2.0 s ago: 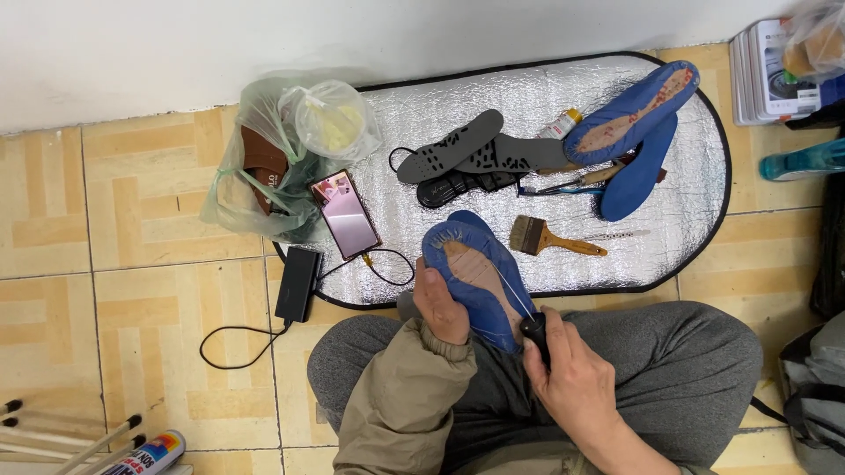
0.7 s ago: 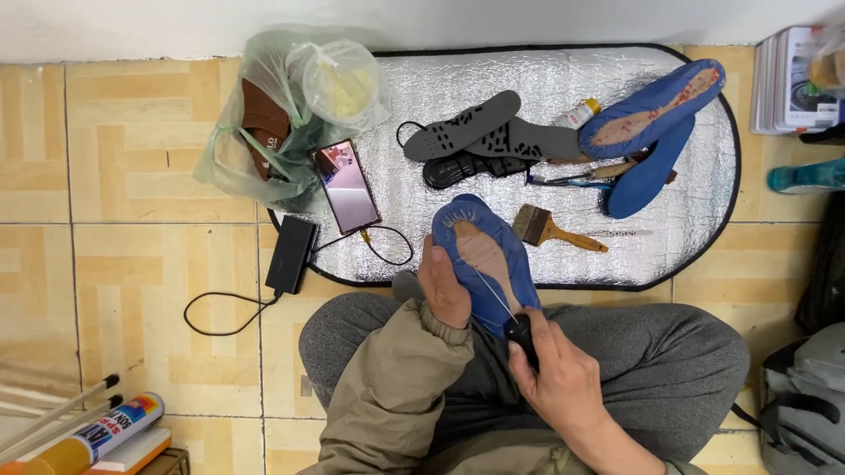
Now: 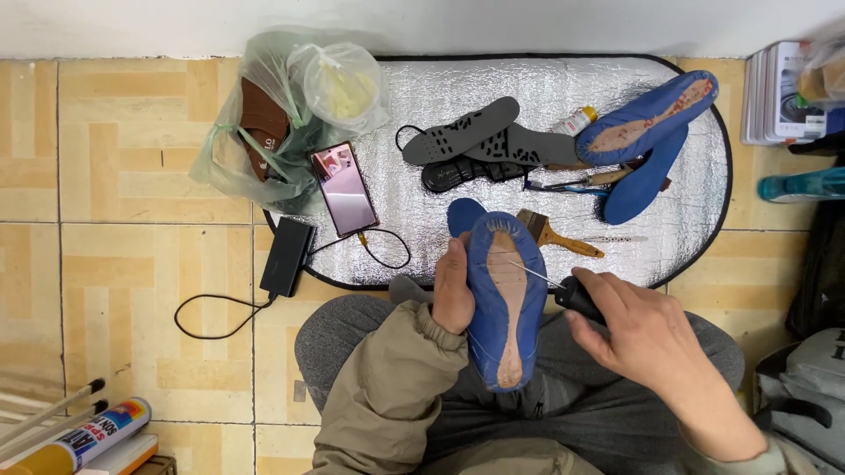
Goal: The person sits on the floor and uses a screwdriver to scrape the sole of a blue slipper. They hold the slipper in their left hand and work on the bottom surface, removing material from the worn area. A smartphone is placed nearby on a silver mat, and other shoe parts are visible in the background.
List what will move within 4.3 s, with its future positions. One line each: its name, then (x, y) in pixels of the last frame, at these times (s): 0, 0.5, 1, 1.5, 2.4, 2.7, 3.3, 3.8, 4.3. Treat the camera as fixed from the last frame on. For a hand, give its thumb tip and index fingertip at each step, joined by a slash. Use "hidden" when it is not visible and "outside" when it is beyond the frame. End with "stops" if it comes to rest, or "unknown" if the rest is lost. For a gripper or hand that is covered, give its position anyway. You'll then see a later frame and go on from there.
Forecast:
blue slipper with worn tan sole: (506, 300) (509, 308) (507, 309) (511, 305) (513, 306) (514, 308) (499, 285) (512, 292) (536, 317)
black-handled screwdriver: (561, 288) (559, 293) (566, 299) (568, 288) (568, 289) (565, 308) (563, 322) (545, 274) (555, 259)
left hand: (454, 243)/(501, 238) (462, 250)/(500, 251) (457, 256)/(498, 258) (464, 258)/(500, 254) (470, 259)/(510, 259) (476, 266)/(512, 264) (448, 271)/(482, 250) (458, 266)/(516, 259) (551, 390)/(558, 257)
right hand: (576, 309)/(584, 266) (572, 309)/(581, 271) (583, 313)/(589, 273) (584, 307)/(592, 265) (586, 307)/(595, 266) (574, 326)/(580, 283) (566, 346)/(570, 306) (506, 296)/(537, 251) (536, 295)/(545, 250)

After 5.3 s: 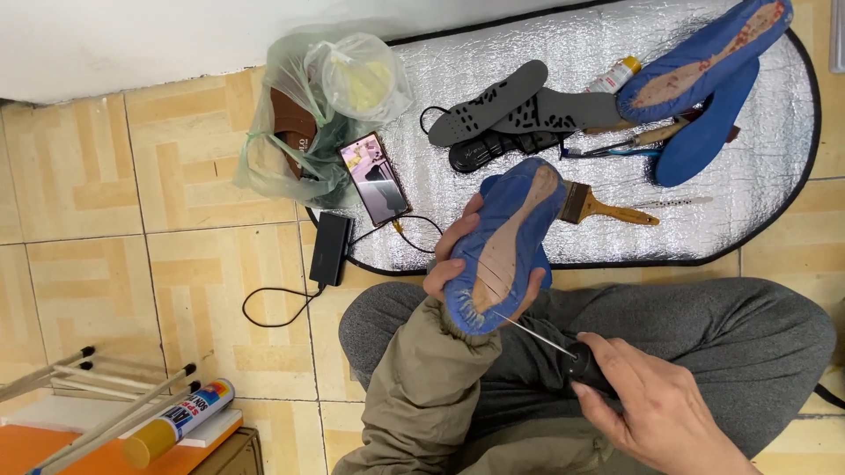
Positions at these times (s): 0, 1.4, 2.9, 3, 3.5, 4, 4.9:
blue slipper with worn tan sole: (503, 247) (507, 245) (513, 251) (515, 252) (518, 253) (530, 293) (509, 297)
black-handled screwdriver: (573, 356) (574, 352) (570, 347) (569, 360) (573, 351) (592, 325) (592, 333)
left hand: (537, 270)/(465, 262) (538, 271)/(473, 261) (544, 274)/(476, 263) (544, 273)/(476, 263) (547, 277)/(479, 263) (534, 332)/(526, 266) (510, 329)/(539, 262)
right hand: (584, 387)/(583, 335) (587, 380)/(586, 331) (584, 376)/(584, 327) (583, 386)/(577, 338) (585, 377)/(584, 331) (598, 353)/(600, 303) (615, 359)/(607, 305)

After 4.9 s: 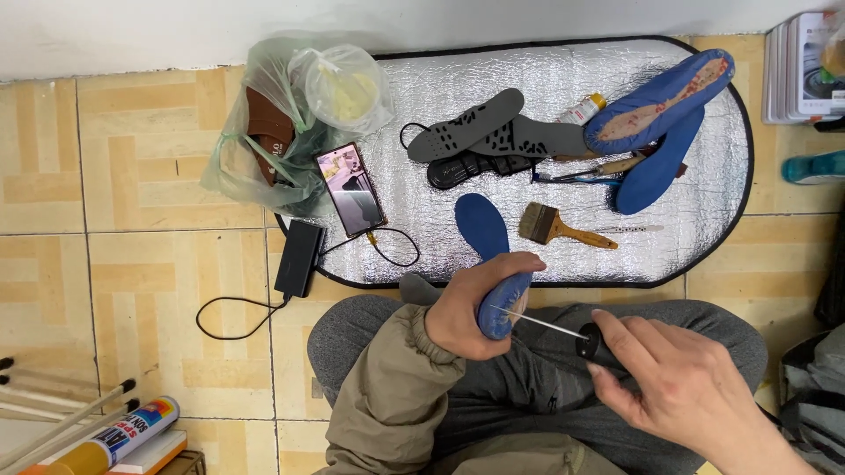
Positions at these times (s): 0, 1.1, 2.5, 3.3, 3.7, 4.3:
blue slipper with worn tan sole: (506, 302) (508, 307) (538, 295) stops
left hand: (505, 334)/(537, 268) (513, 341)/(536, 272) (539, 324)/(550, 265) (539, 329)/(556, 279) (538, 337)/(552, 277) (538, 328)/(525, 274)

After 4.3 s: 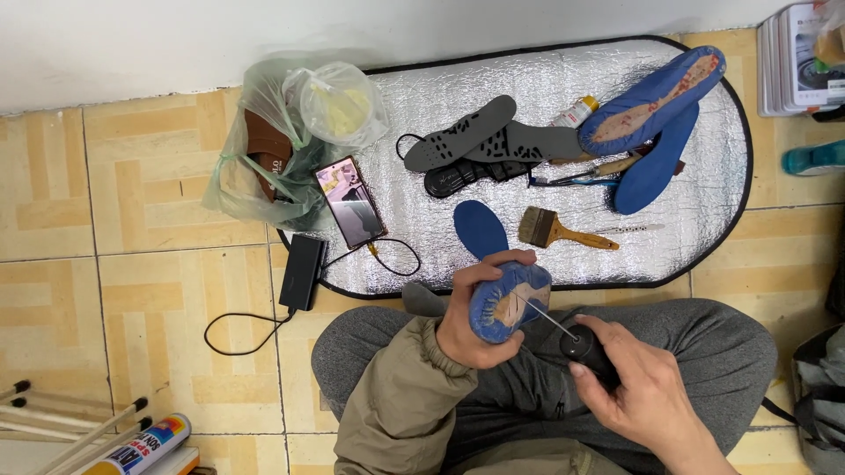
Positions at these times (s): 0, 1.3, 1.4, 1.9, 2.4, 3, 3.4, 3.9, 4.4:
black-handled screwdriver: (572, 338) (565, 335) (564, 335) (563, 336) (559, 335) (558, 334) (559, 334) (558, 334) (582, 319)
left hand: (516, 331)/(497, 278) (516, 334)/(503, 274) (515, 333)/(501, 276) (515, 334)/(502, 271) (517, 333)/(497, 277) (515, 334)/(515, 265) (519, 333)/(506, 270) stops
right hand: (578, 366)/(582, 317) (573, 365)/(576, 317) (571, 366)/(574, 318) (570, 365)/(571, 318) (567, 364)/(571, 317) (566, 362)/(570, 318) (566, 361)/(570, 317) (567, 362)/(570, 318) (585, 344)/(593, 304)

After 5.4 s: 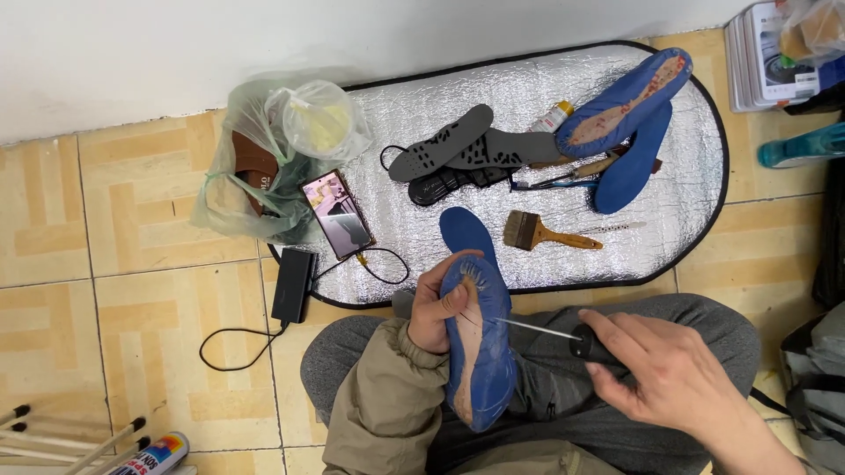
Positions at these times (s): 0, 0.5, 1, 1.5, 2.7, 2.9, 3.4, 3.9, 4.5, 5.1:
blue slipper with worn tan sole: (478, 340) (480, 336) (515, 281) (511, 275) (501, 269) (502, 268) (501, 268) (500, 270) (498, 272) (493, 272)
black-handled screwdriver: (578, 339) (589, 346) (543, 321) (524, 322) (519, 316) (518, 313) (512, 321) (509, 326) (518, 318) (538, 317)
left hand: (468, 293)/(479, 255) (473, 296)/(478, 259) (485, 295)/(452, 282) (477, 293)/(470, 266) (472, 291)/(463, 266) stops
right hand: (595, 364)/(586, 310) (608, 368)/(599, 318) (547, 348)/(562, 306) (529, 344)/(541, 308) (524, 335)/(537, 300) (522, 334)/(538, 297) (516, 339)/(530, 305) (511, 348)/(524, 310) (523, 340)/(535, 307) (537, 341)/(544, 306)

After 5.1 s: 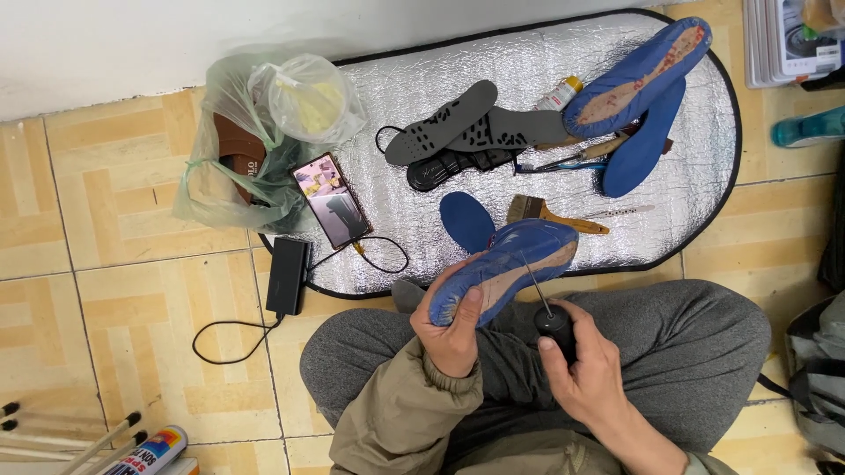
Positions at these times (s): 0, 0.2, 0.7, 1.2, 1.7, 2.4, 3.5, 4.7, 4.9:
black-handled screwdriver: (549, 314) (547, 313) (543, 314) (533, 321) (522, 318) (522, 316) (524, 317) (512, 330) (511, 330)
right hand: (549, 340)/(556, 302) (547, 340)/(554, 302) (543, 341)/(550, 303) (534, 345)/(544, 309) (523, 341)/(535, 305) (524, 339)/(538, 306) (526, 343)/(538, 309) (512, 354)/(525, 317) (512, 355)/(525, 318)

